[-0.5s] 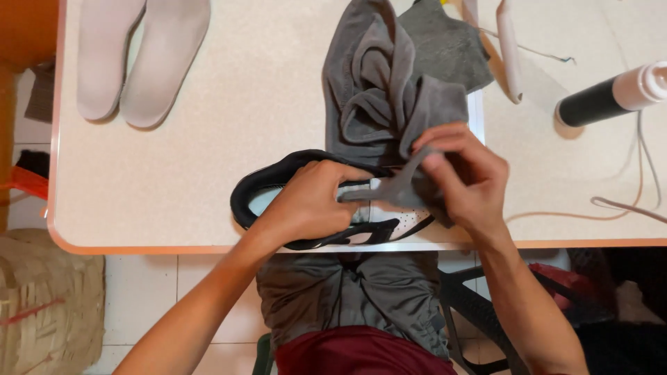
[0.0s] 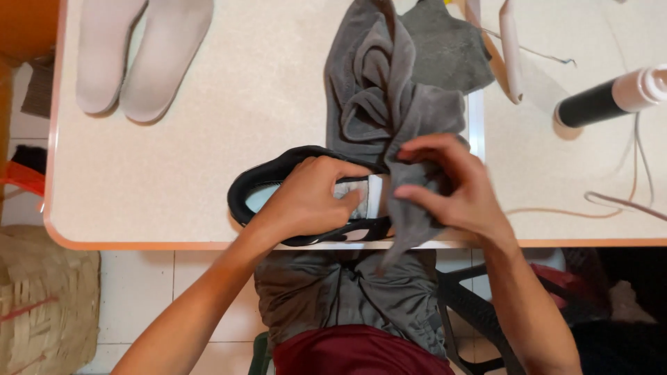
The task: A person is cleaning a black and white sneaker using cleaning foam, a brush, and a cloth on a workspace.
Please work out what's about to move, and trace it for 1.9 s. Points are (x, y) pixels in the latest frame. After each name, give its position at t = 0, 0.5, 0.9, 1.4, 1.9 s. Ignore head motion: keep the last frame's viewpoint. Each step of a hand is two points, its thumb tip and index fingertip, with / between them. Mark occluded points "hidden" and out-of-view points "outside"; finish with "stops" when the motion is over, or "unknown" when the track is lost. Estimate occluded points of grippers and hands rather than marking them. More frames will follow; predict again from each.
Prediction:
large grey cloth: (394, 117) (423, 125) (391, 121) (455, 125) (413, 95)
left hand: (362, 195)/(378, 175) (198, 199)/(196, 173) (267, 189)/(272, 162) (294, 183)/(355, 150) (321, 174)/(352, 168)
right hand: (405, 179)/(409, 153) (556, 145)/(542, 177) (396, 217)/(390, 215) (596, 129)/(606, 108) (442, 166)/(430, 163)

